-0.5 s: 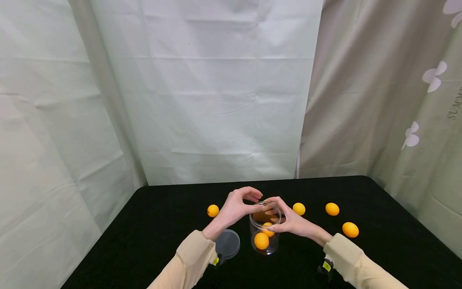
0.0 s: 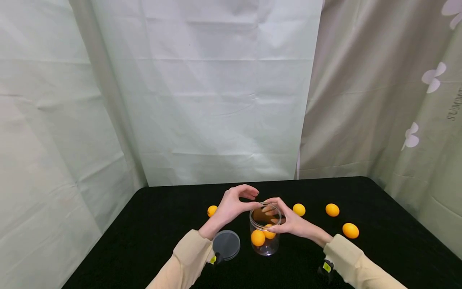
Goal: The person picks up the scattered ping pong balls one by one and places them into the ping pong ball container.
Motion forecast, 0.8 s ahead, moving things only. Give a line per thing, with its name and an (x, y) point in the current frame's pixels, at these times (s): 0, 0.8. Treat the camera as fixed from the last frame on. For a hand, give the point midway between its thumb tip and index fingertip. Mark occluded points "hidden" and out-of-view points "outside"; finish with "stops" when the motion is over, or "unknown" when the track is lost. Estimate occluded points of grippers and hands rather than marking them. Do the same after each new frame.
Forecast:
left hand: (251, 199) (242, 196)

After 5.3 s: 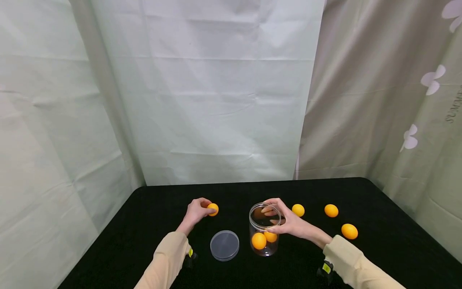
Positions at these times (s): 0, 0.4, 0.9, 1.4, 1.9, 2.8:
orange ping pong ball: (212, 210) (214, 207) (215, 203) (220, 201) (224, 199) (233, 198)
left hand: (204, 208) (206, 205) (208, 202) (213, 198) (217, 197) (227, 196)

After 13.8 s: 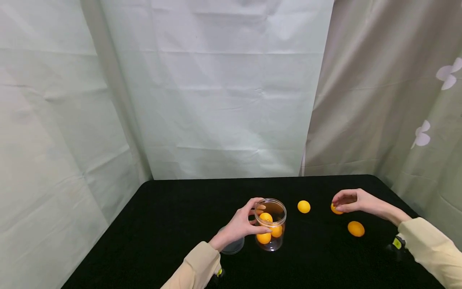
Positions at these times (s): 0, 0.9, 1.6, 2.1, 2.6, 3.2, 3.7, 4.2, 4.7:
orange ping pong ball: (356, 229) (356, 229) (355, 229) (355, 229) (356, 228) (348, 225) (337, 219) (326, 214) hidden
right hand: (330, 205) (349, 216) (348, 223) (347, 226) (347, 227) (340, 223) (329, 217) (319, 212) unknown

